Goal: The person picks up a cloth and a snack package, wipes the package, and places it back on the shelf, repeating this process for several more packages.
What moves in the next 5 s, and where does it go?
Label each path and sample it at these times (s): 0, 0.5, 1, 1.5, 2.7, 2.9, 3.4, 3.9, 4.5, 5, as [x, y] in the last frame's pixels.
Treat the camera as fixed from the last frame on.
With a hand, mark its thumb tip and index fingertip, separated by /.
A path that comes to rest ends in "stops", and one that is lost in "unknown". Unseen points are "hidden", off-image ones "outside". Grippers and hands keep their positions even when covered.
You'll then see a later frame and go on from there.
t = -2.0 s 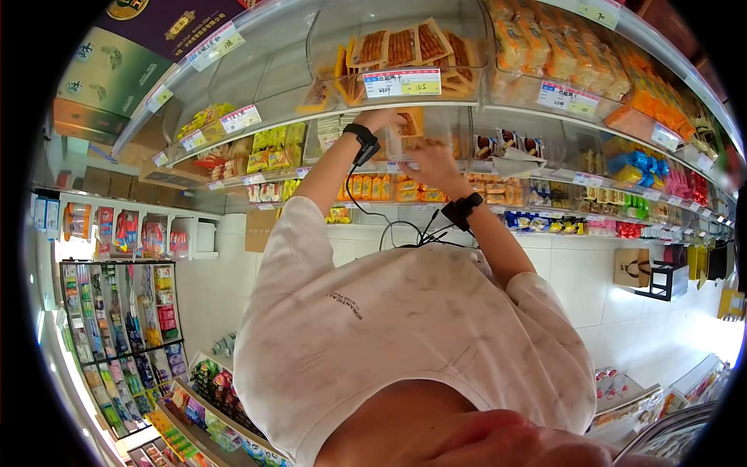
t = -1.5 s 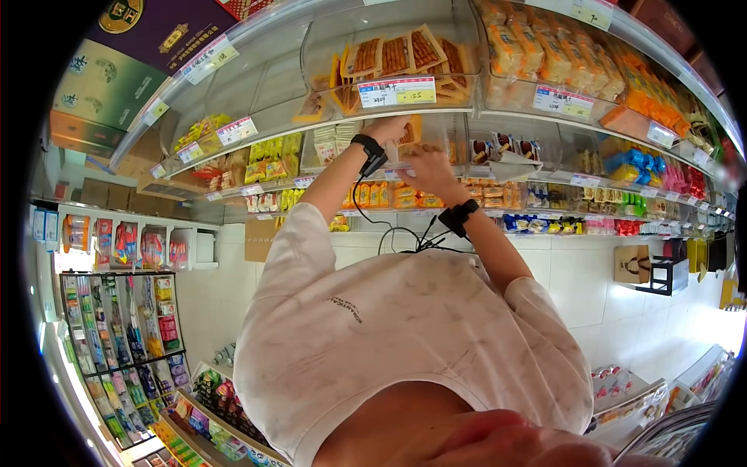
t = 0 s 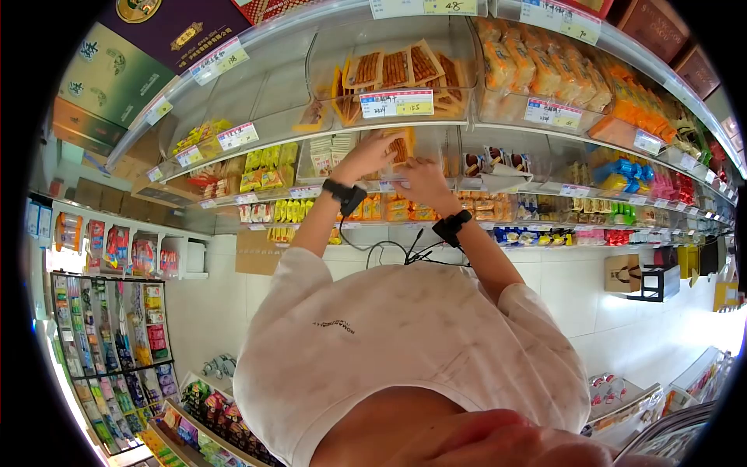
yellow snack stick packet: [423, 63] [423, 63] [427, 61] [432, 58] [374, 168] [372, 173] [364, 131] [332, 170] [333, 172] [341, 174]
yellow snack stick packet: hidden hidden hidden hidden hidden hidden hidden [338, 80] [353, 69] [301, 107]
left hand: [395, 151]/[403, 131] [321, 193]/[317, 188] [364, 107]/[364, 95] [375, 68]/[375, 60] [241, 194]/[259, 173] [238, 197]/[258, 184] [260, 194]/[238, 165] [239, 194]/[260, 175] [238, 202]/[258, 182] [252, 195]/[268, 173]
right hand: [397, 183]/[401, 173] [397, 164]/[393, 155] [400, 53]/[418, 36] [403, 46]/[410, 30] [306, 213]/[306, 199] [305, 221]/[301, 207] [301, 206]/[294, 194] [342, 79]/[352, 52] [343, 82]/[358, 57] [318, 104]/[314, 87]

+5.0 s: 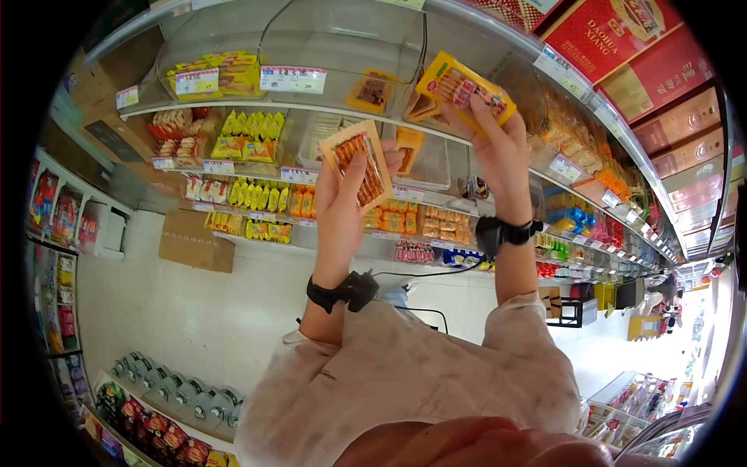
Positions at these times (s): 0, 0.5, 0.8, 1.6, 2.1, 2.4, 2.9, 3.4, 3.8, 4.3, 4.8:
yellow snack stick packet: [358, 166] [384, 167] [397, 168] hidden hidden hidden hidden hidden hidden hidden hidden
yellow snack stick packet: [466, 93] [468, 146] [477, 149] [388, 146] [367, 163] [377, 165] [382, 165] [401, 167] [424, 170] [412, 191] hidden
yellow snack stick packet: hidden hidden hidden hidden hidden hidden [506, 102] [518, 114] [501, 147] [432, 173] [370, 176]
left hand: [356, 151]/[371, 135] [388, 154]/[382, 110] [401, 156]/[396, 110] [376, 149]/[410, 121] [353, 143]/[378, 136] [375, 148]/[386, 129] [378, 148]/[394, 135] [399, 150]/[417, 147] [421, 150]/[442, 148] [408, 161]/[426, 147] [365, 154]/[384, 136]
right hand: [482, 100]/[472, 82] [492, 164]/[477, 131] [498, 169]/[482, 138] [391, 206]/[382, 163] [418, 184]/[417, 153] [517, 96]/[513, 84] [509, 105]/[509, 103] [541, 143]/[548, 128] [534, 173]/[535, 153] [457, 203]/[465, 185] [419, 198]/[428, 175]

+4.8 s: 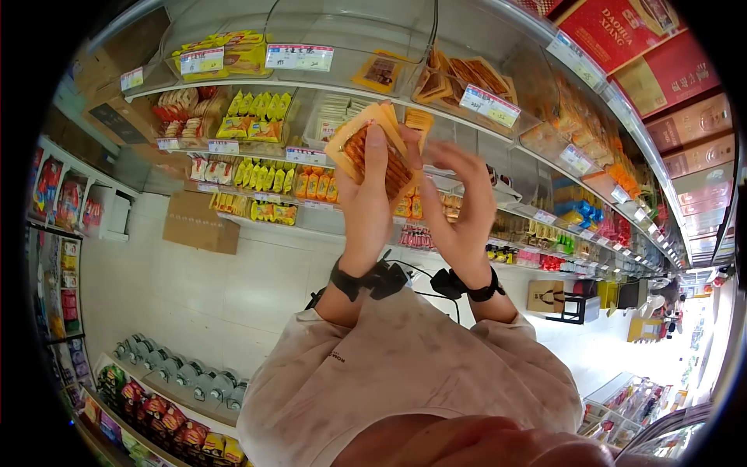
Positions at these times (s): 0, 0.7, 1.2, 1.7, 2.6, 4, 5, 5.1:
yellow snack stick packet: [375, 152] [393, 155] [381, 160] [398, 150] [410, 140] hidden hidden hidden
yellow snack stick packet: hidden [499, 75] [491, 75] [504, 52] [500, 114] [412, 133] [393, 114] [379, 117]
yellow snack stick packet: hidden hidden hidden hidden [477, 63] [465, 62] [442, 111] [428, 125]
left hand: [370, 128]/[391, 112] [398, 130]/[408, 114] [390, 138]/[399, 129] [402, 126]/[412, 123] [414, 121]/[419, 117] [414, 111]/[424, 115] [425, 105]/[395, 92] [416, 110]/[384, 96]
right hand: [425, 177]/[435, 153] [467, 118]/[472, 78] [476, 78]/[483, 64] [508, 62]/[510, 56] [514, 135]/[510, 112] [453, 67]/[462, 60] [481, 130]/[476, 120] [456, 155]/[456, 131]

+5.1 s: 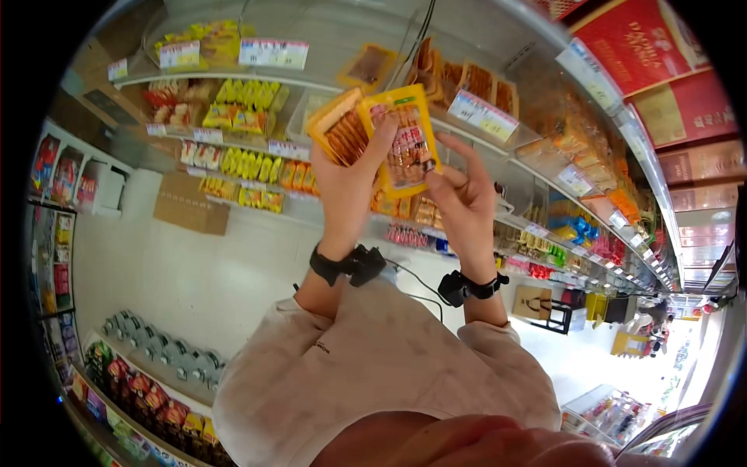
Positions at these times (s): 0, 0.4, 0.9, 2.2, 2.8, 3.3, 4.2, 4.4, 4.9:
yellow snack stick packet: [342, 132] [350, 137] [376, 136] hidden hidden hidden hidden hidden hidden
yellow snack stick packet: [402, 140] [410, 151] [436, 153] [358, 154] [389, 160] [388, 158] [383, 147] [395, 150] hidden
yellow snack stick packet: hidden hidden hidden [475, 76] [476, 77] [498, 56] [445, 157] [452, 162] [422, 144]
left hand: [387, 123]/[356, 102] [400, 135]/[366, 106] [422, 131]/[391, 102] [375, 137]/[371, 128] [409, 139]/[406, 128] [404, 139]/[403, 129] [412, 138]/[396, 119] [422, 141]/[409, 124] [379, 146]/[402, 119]
right hand: [432, 176]/[437, 146] [422, 196]/[433, 159] [436, 187]/[446, 153] [456, 86]/[469, 62] [462, 83]/[473, 57] [509, 68]/[505, 45] [468, 162]/[461, 140] [479, 166]/[469, 145] [452, 196]/[452, 155]

